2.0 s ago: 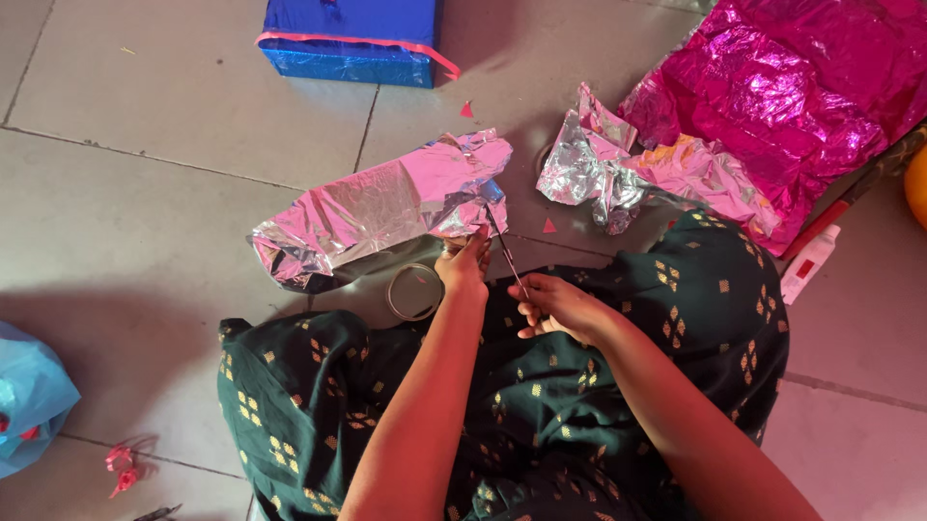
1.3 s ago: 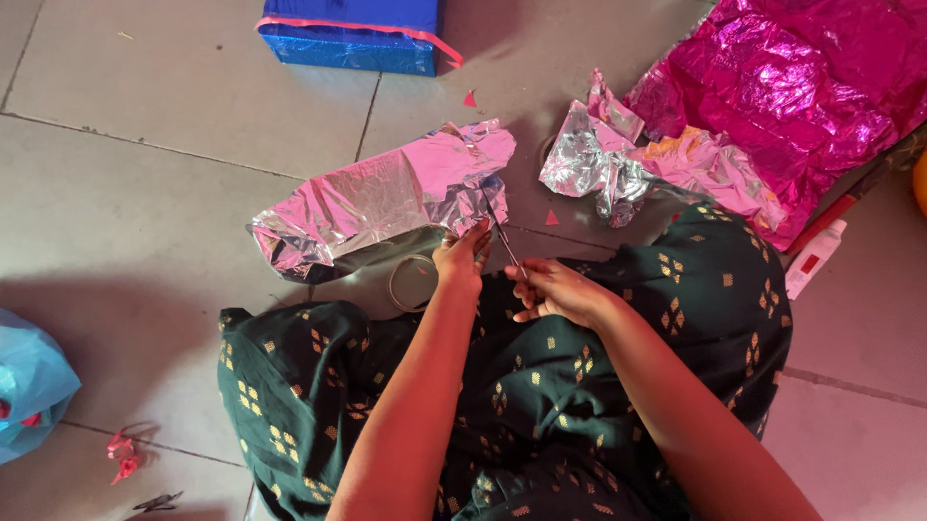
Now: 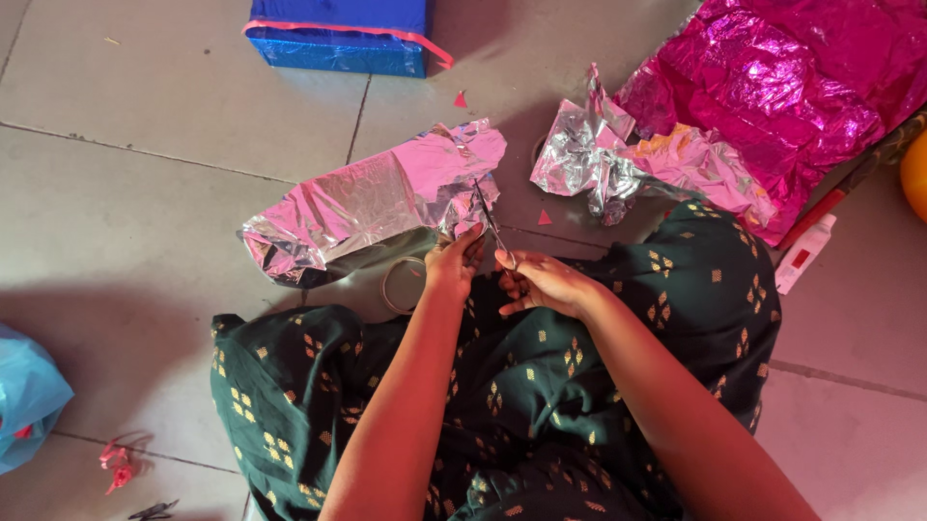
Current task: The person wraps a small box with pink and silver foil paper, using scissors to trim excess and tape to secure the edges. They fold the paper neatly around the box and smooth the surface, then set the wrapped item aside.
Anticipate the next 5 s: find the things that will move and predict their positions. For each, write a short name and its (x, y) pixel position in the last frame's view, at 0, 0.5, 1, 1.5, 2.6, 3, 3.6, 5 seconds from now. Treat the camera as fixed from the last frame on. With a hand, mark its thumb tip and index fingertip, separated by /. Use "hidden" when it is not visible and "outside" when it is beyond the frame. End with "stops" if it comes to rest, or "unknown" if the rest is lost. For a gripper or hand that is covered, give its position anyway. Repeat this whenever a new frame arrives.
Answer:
small metal scissors: (495, 232) (495, 233) (490, 235) (491, 230) (503, 241) (489, 231) (485, 213) (500, 219)
left hand: (475, 231)/(464, 230) (474, 232)/(464, 233) (471, 235)/(465, 232) (471, 237)/(464, 236) (452, 234)/(454, 233) (457, 234)/(456, 230) (465, 235)/(458, 228) (451, 184)/(466, 147)
right hand: (502, 254)/(504, 274) (501, 254)/(507, 274) (495, 253)/(498, 272) (498, 239)/(495, 264) (509, 251)/(505, 287) (493, 239)/(495, 270) (491, 225)/(493, 245) (514, 248)/(508, 269)

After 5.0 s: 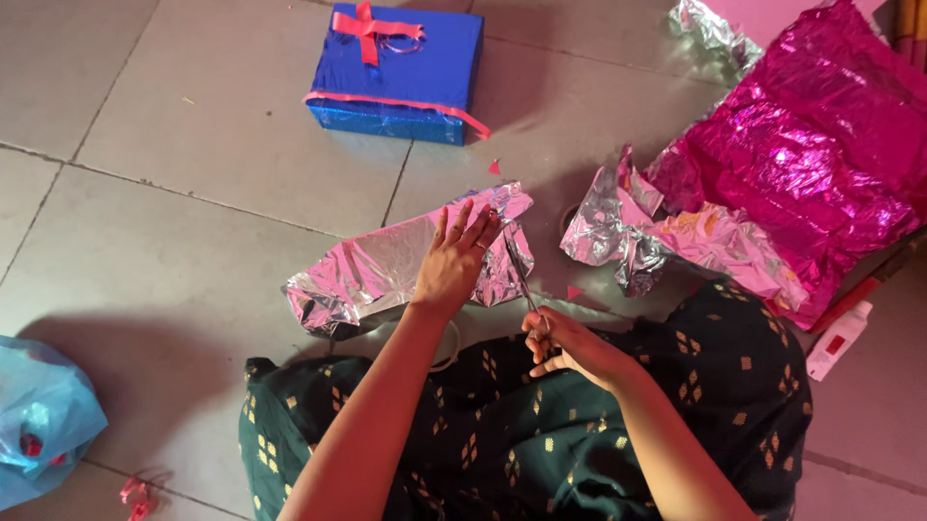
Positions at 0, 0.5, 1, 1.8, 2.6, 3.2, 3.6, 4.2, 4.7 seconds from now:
small metal scissors: (524, 287) (520, 279) (512, 272) (513, 266) (510, 255) (504, 246) (507, 241) (508, 232) (512, 231)
right hand: (538, 318)/(530, 336) (529, 293)/(521, 318) (515, 300)/(520, 317) (518, 288)/(517, 305) (510, 269)/(522, 288) (509, 265)/(514, 279) (512, 252)/(514, 271) (515, 247)/(513, 261) (518, 243)/(517, 255)

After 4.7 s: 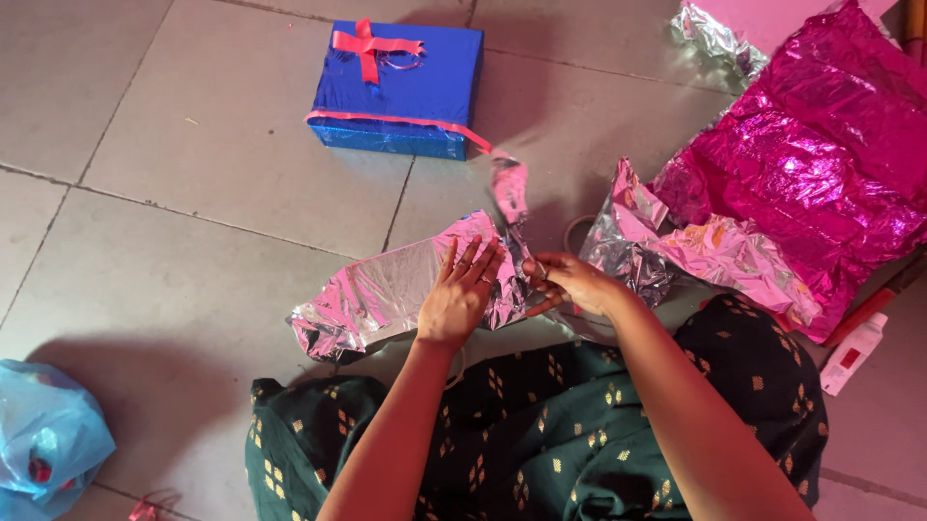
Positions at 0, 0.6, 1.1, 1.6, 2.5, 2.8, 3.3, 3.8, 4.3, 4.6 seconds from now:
box wrapped in pink and silver foil: (407, 291) (408, 292) (406, 293) (404, 292) (403, 290) (400, 292) (414, 281) (443, 222) (513, 265) (501, 289)
small metal scissors: (523, 252) (531, 309) (542, 323) (516, 293) (505, 291) (557, 269) (573, 261) (583, 303) stops
left hand: (487, 285)/(500, 248) (478, 280)/(489, 245) (476, 279)/(488, 247) (475, 282)/(487, 248) (473, 281)/(487, 247) (481, 287)/(484, 246) (417, 335)/(402, 236) (457, 279)/(345, 199) (548, 314)/(434, 278) (541, 346)/(435, 311)
right hand: (530, 264)/(528, 276) (539, 316)/(534, 336) (545, 328)/(551, 352) (518, 296)/(520, 320) (507, 291)/(511, 309) (551, 276)/(563, 278) (576, 298)/(589, 286) (536, 333)/(538, 307) (547, 318)/(609, 245) (504, 325)/(533, 266)

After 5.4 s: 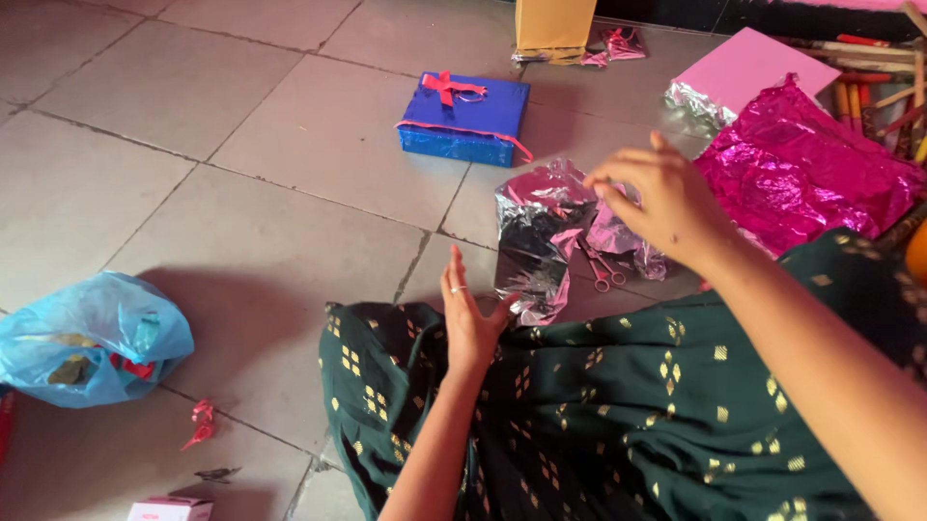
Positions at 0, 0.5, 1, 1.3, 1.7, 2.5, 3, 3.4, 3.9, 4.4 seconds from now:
box wrapped in pink and silver foil: (539, 243) (539, 243) (510, 228) (498, 219) (507, 214) (524, 218) (519, 212) (509, 208) (502, 214) (505, 205)
left hand: (518, 295)/(452, 247) (478, 286)/(437, 237) (482, 280)/(450, 212) (480, 277)/(465, 212) (498, 275)/(493, 196) (516, 276)/(494, 203) (516, 275)/(473, 204) (508, 261)/(461, 193) (507, 249)/(477, 193) (492, 233)/(467, 188)
right hand: (596, 190)/(593, 186) (559, 373)/(561, 364) (499, 192)/(518, 193) (517, 234)/(509, 230) (518, 194)/(536, 199) (522, 222)/(513, 180) (550, 173)/(555, 147) (521, 233)/(518, 200) (510, 198)/(508, 185) (518, 245)/(513, 235)

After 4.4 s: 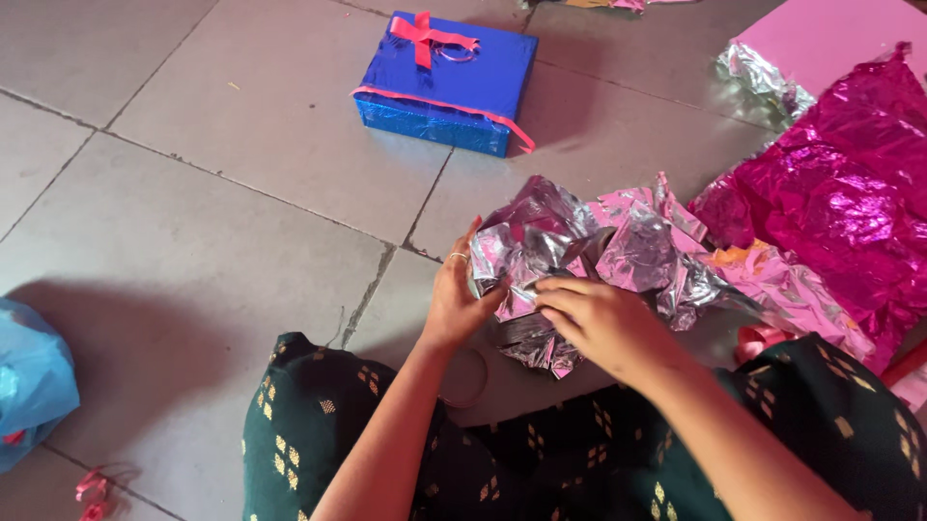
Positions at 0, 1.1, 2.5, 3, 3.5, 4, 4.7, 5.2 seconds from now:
left hand: (509, 283)/(476, 218) (500, 284)/(472, 216) (494, 270)/(472, 219) (491, 265)/(482, 250) (457, 249)/(424, 229) (507, 281)/(491, 277) (507, 284)/(487, 233) (525, 280)/(495, 233)
right hand: (546, 314)/(539, 296) (623, 194)/(637, 175) (512, 314)/(514, 273) (512, 312)/(516, 261) (512, 312)/(516, 261) (570, 263)/(626, 201) (554, 265)/(567, 215) (586, 232)/(592, 201)

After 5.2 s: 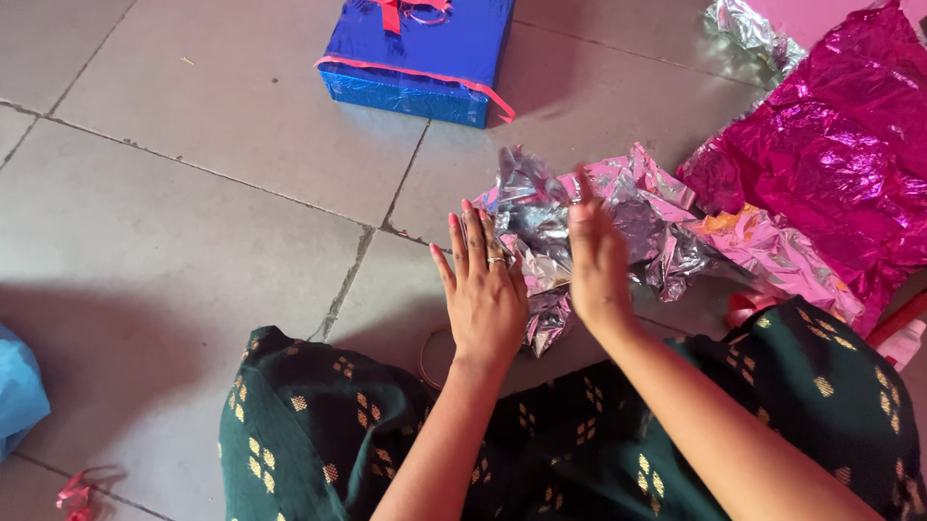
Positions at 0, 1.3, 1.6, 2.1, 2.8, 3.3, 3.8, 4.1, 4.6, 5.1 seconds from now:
box wrapped in pink and silver foil: (521, 258) (535, 249) (522, 271) (527, 279) (529, 274) (527, 273) (533, 279) (535, 283) (537, 286) (527, 289)
left hand: (515, 260)/(481, 211) (529, 189)/(538, 185) (529, 250)/(546, 213) (524, 280)/(532, 216) (531, 277)/(535, 219) (557, 288)/(544, 250) (588, 287)/(555, 229) (587, 286)/(552, 228) (571, 291)/(548, 238) (482, 262)/(446, 229)
right hand: (577, 207)/(584, 174) (500, 302)/(512, 244) (510, 309)/(511, 258) (573, 267)/(570, 256) (614, 212)/(629, 173) (527, 247)/(594, 194) (657, 186)/(640, 168) (581, 243)/(608, 221) (606, 228)/(626, 216) (558, 230)/(566, 224)

